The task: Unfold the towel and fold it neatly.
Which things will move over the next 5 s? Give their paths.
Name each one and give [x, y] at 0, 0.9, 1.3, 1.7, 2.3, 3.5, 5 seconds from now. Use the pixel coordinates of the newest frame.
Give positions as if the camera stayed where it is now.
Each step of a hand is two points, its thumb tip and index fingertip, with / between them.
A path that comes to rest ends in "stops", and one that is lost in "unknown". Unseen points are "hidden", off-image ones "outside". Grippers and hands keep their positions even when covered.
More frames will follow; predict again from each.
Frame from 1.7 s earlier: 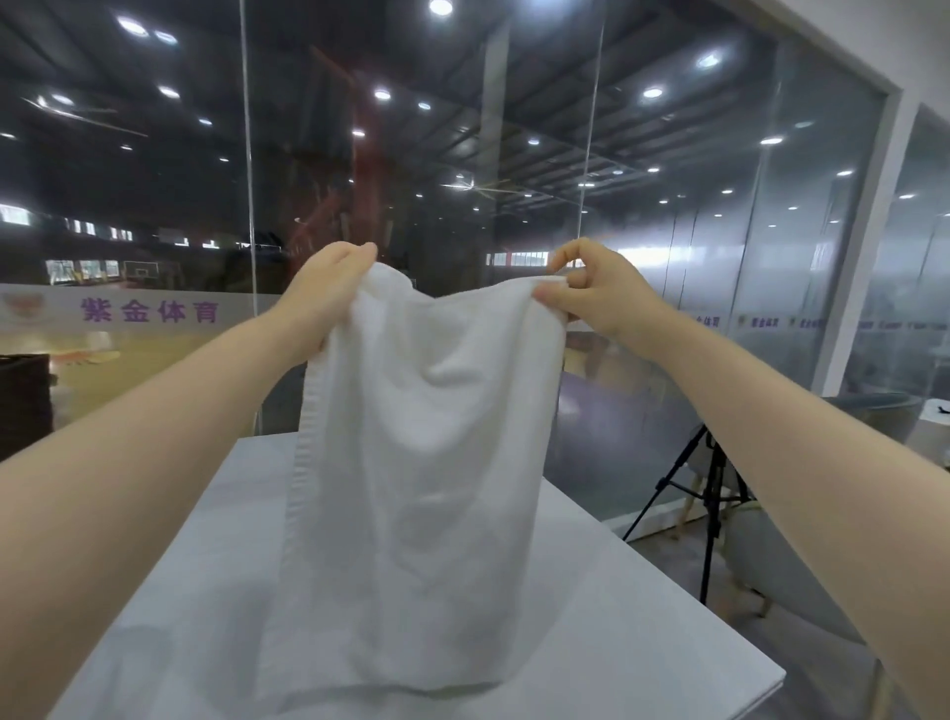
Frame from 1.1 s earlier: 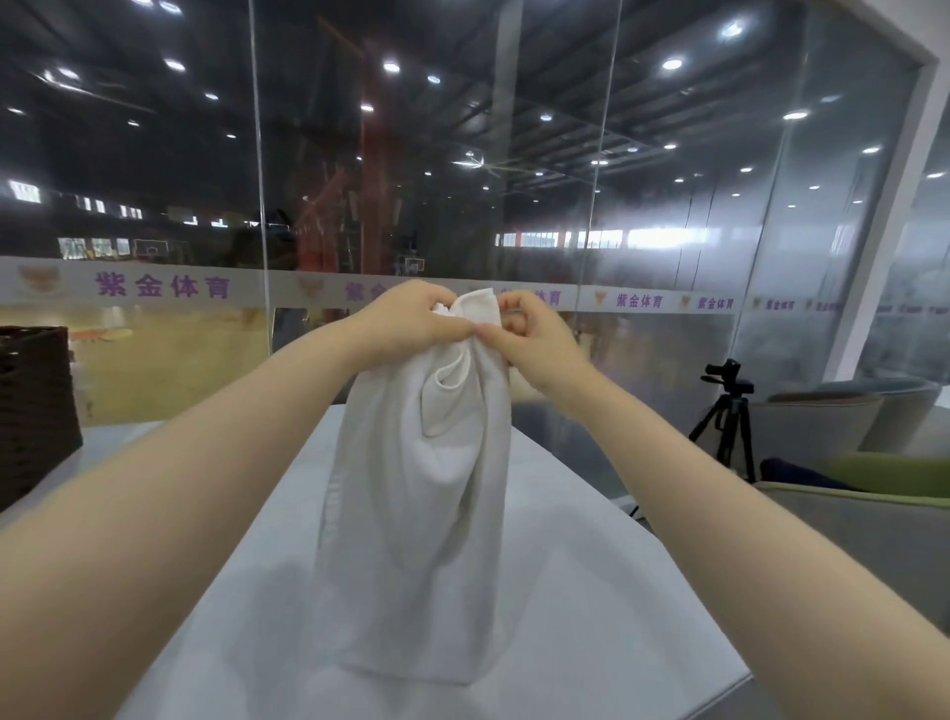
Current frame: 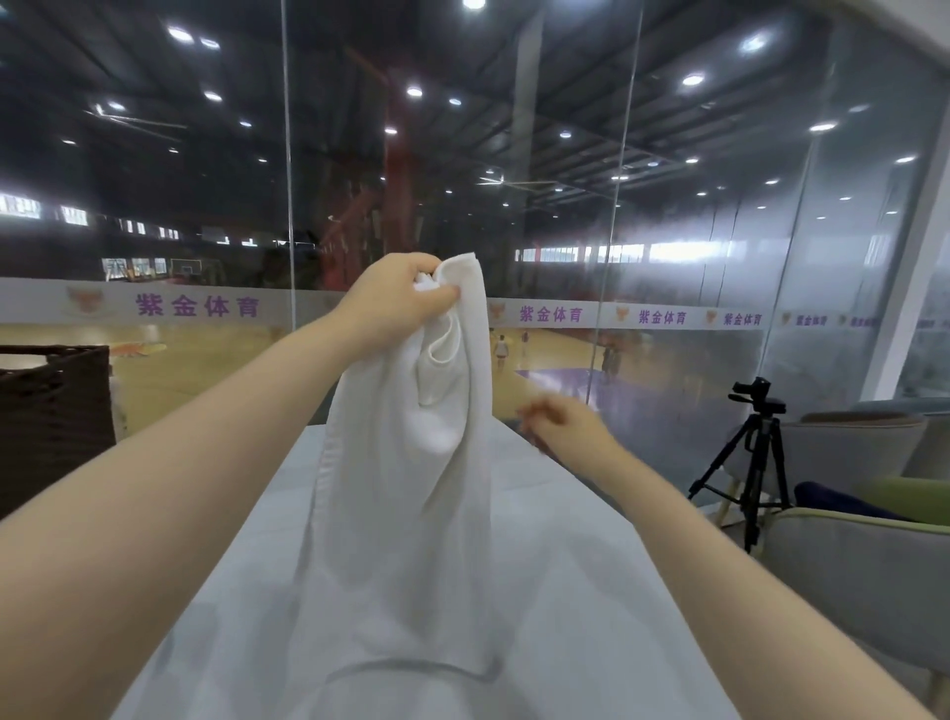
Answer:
white towel: [407, 475] [425, 473] [436, 482] [416, 462] [427, 488] [446, 577] [440, 588]
left hand: [460, 284]/[458, 294] [349, 243]/[338, 282] [325, 273]/[328, 290] [329, 303]/[324, 307] [343, 458]/[324, 460] [355, 498]/[358, 507] [394, 548]/[390, 523]
right hand: [537, 419]/[519, 420] [563, 280]/[564, 291] [563, 290]/[568, 297] [508, 315]/[501, 319] [538, 451]/[535, 456] [531, 492]/[520, 498] [489, 548]/[494, 525]

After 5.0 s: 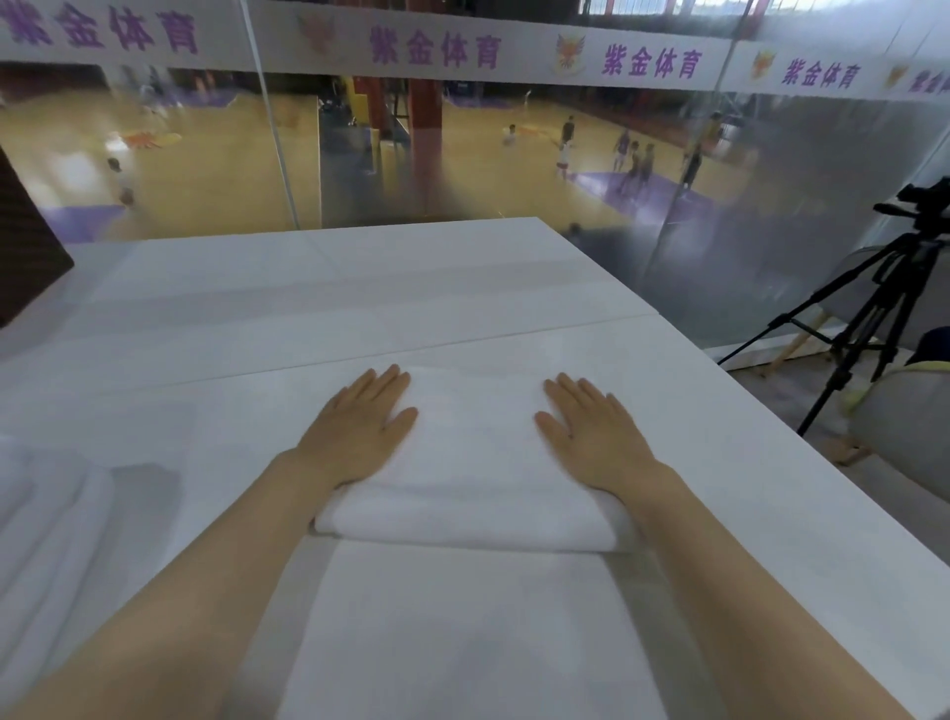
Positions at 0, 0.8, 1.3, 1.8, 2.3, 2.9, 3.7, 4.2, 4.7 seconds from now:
white towel: [475, 457] [476, 475] [473, 549] [473, 542] [381, 538] [362, 573] [408, 498] [405, 515] [417, 509]
left hand: [413, 409]/[407, 371] [385, 517]/[400, 451] [379, 626]/[385, 521] [480, 692]/[480, 611] [258, 585]/[311, 538] [293, 584]/[299, 513] [411, 405]/[386, 351] [415, 428]/[410, 438] [390, 439]/[360, 403]
right hand: [544, 414]/[550, 381] [575, 505]/[567, 451] [610, 572]/[655, 522] [606, 548]/[619, 531] [345, 584]/[315, 516] [348, 632]/[329, 554] [429, 613]/[398, 538] [438, 609]/[430, 526] [493, 620]/[450, 549]

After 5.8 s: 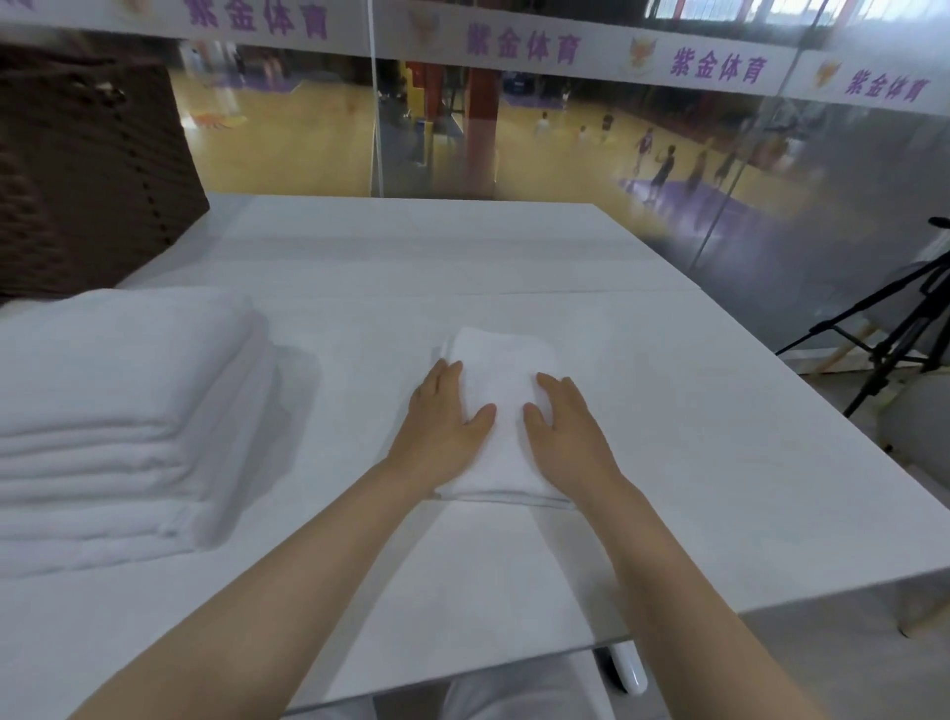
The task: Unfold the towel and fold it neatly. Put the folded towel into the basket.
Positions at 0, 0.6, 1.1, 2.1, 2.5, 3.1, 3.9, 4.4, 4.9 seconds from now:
white towel: [502, 416] [454, 441] [434, 446] [173, 216] [62, 326] [120, 357] [105, 315] stops
brown woven basket: [92, 175] [92, 175] [92, 175] [92, 175] [92, 175] [92, 175] [92, 175] outside outside
left hand: [490, 403]/[455, 358] [437, 472]/[394, 420] [414, 491]/[375, 416] [80, 244]/[109, 180] outside/[18, 296] [74, 303]/[93, 272] [12, 231]/[5, 187] outside outside
right hand: [530, 403]/[541, 370] [480, 435]/[501, 401] [461, 443]/[481, 404] [204, 178]/[223, 119] [101, 287]/[125, 268] [108, 312]/[140, 275] [85, 218]/[112, 193] outside [32, 75]/[69, 98]

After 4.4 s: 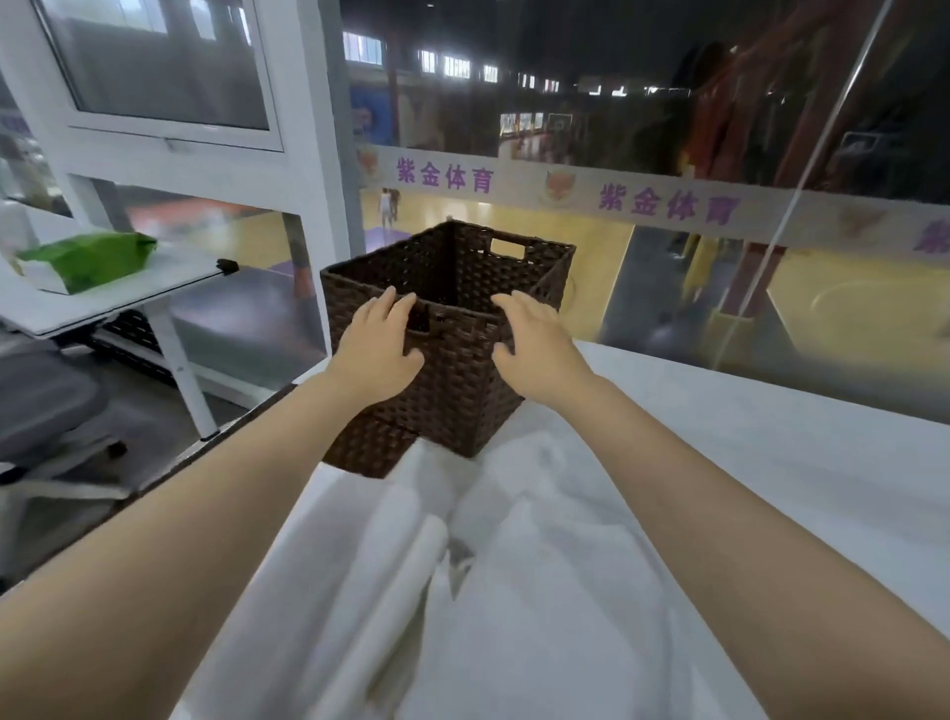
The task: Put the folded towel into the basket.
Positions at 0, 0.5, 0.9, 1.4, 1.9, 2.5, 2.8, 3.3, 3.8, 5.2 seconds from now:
white towel: [549, 609] [549, 609] [549, 609] [549, 609] [549, 609] [549, 609] [549, 609] [549, 609] [558, 652] [533, 619]
stack of folded white towels: [572, 631] [572, 631] [572, 631] [572, 631] [572, 631] [572, 631] [572, 631] [572, 631] [572, 712] [659, 683]
brown woven basket: [448, 334] [480, 325] [606, 376] [905, 503] outside outside outside stops
left hand: [416, 345]/[408, 291] [437, 361]/[456, 304] [559, 368]/[546, 361] [911, 538]/[887, 540] outside unknown
right hand: [497, 342]/[496, 296] [539, 326]/[552, 338] [776, 387]/[774, 400] outside unknown

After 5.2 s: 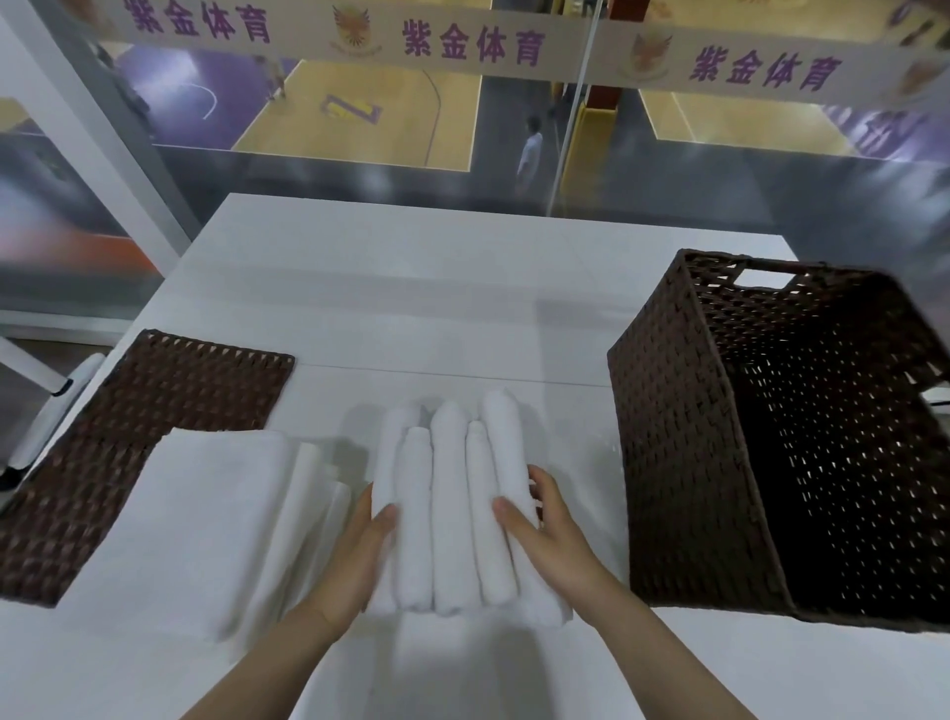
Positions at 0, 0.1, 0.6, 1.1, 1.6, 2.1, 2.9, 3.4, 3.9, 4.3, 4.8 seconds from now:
white towel: [389, 497] [387, 497] [392, 476] [435, 451] [564, 330] [946, 168] [849, 332] [775, 339] [773, 352] [760, 350] [749, 358]
stack of folded white towels: [463, 512] [458, 516] [455, 514] [482, 503] [603, 397] [898, 294] [849, 397] [791, 394] [791, 397] [783, 399] [778, 401]
left hand: [405, 506]/[404, 472] [420, 512]/[391, 459] [457, 535]/[414, 448] [483, 522]/[454, 429] [617, 402]/[588, 291] outside/[926, 117] [924, 374]/[830, 309] [830, 378]/[771, 331] [839, 389]/[791, 336] [810, 385]/[777, 335] [778, 358]/[749, 332]
right hand: [493, 497]/[511, 463] [475, 509]/[499, 458] [460, 521]/[502, 444] [490, 504]/[515, 439] [625, 391]/[668, 312] outside [912, 371]/[912, 319] [835, 383]/[836, 338] [832, 384]/[842, 338] [829, 383]/[839, 339] [833, 386]/[835, 346]

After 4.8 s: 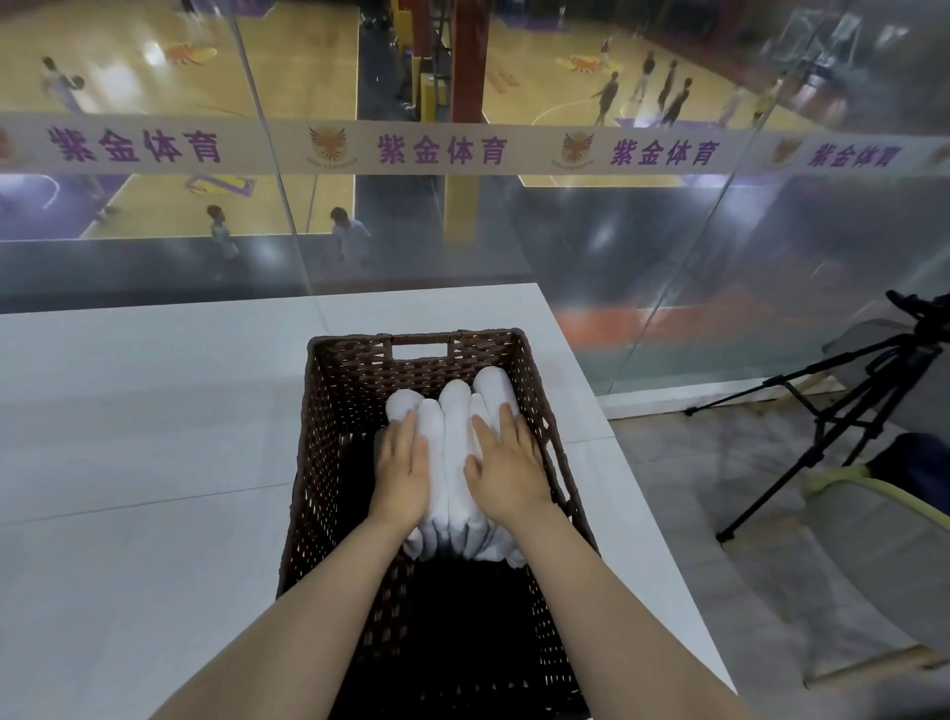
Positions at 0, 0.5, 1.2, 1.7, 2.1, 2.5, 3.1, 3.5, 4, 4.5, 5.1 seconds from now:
white towel: [402, 438] [392, 443] [383, 449] [378, 452] [378, 471] [350, 490] stops
left hand: [421, 435]/[406, 409] [391, 453]/[389, 447] [410, 478]/[392, 446] [406, 467]/[399, 437] [392, 430]/[391, 398] [267, 493]/[280, 443] outside outside outside outside outside
right hand: [473, 453]/[480, 410] [473, 463]/[482, 416] [470, 463]/[482, 416] [470, 464]/[481, 418] [465, 449]/[482, 402] [316, 494]/[333, 431] outside outside outside outside outside

